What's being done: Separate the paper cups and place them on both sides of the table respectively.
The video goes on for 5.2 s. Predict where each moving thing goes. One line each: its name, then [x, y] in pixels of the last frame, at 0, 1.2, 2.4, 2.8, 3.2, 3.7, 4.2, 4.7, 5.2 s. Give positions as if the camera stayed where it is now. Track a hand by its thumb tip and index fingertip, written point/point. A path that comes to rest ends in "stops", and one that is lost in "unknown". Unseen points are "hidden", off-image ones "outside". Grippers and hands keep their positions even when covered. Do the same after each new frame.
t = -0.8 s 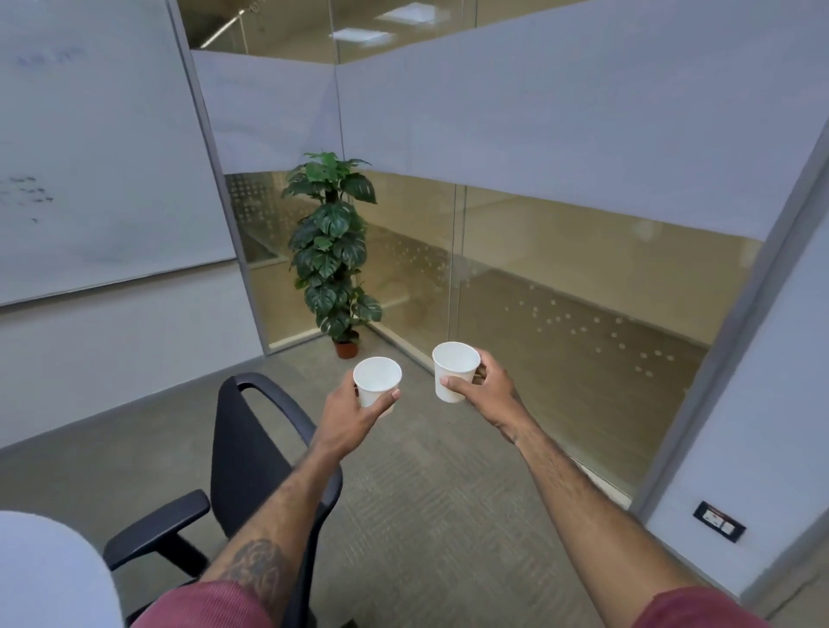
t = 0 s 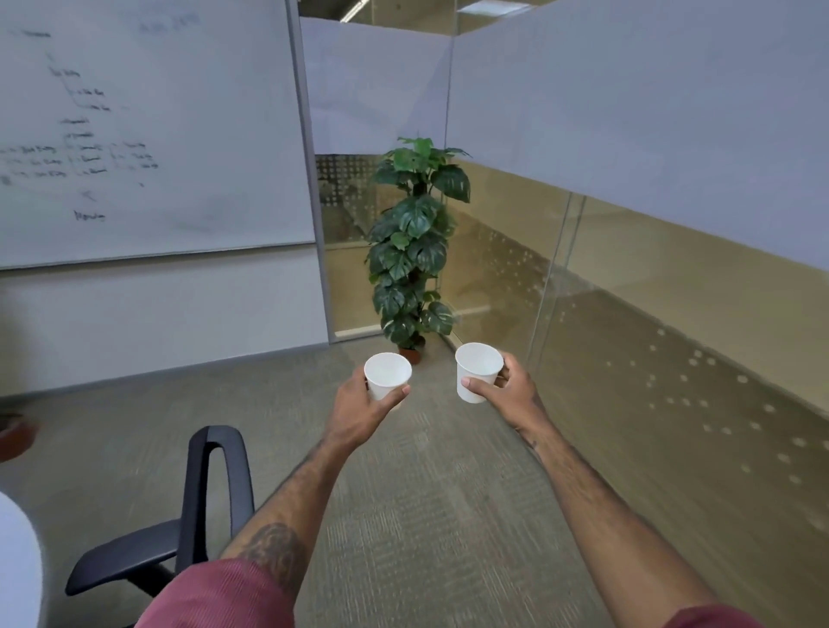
white paper cup: [387, 377] [288, 281] [16, 299] outside outside outside outside outside outside
white paper cup: [477, 370] [331, 262] [62, 269] outside outside outside outside outside outside
left hand: [408, 386]/[379, 363] [304, 280]/[280, 279] [45, 293]/outside outside outside outside outside outside outside
right hand: [464, 381]/[484, 355] [326, 268]/[329, 256] [64, 276]/[57, 264] outside outside outside outside outside outside

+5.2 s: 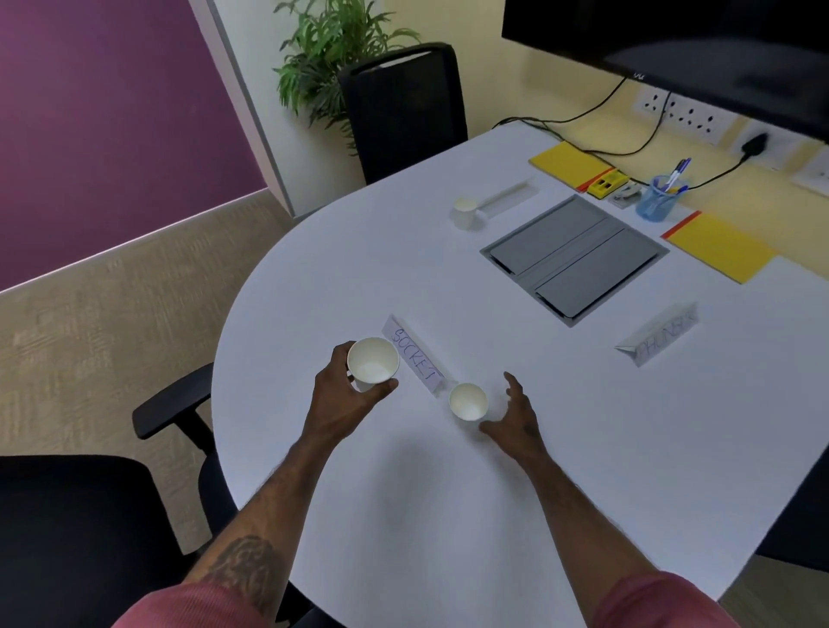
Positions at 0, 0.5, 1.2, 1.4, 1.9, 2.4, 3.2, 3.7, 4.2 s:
white paper cup: [373, 363] [436, 367] outside outside outside outside outside outside [736, 285]
left hand: [395, 382]/[365, 347] [460, 403]/[436, 342] outside outside outside outside outside outside/[823, 264] [755, 348]/[703, 335]
right hand: [480, 429]/[507, 377] [494, 410]/[532, 358] outside outside outside outside outside outside [746, 303]/[732, 274]

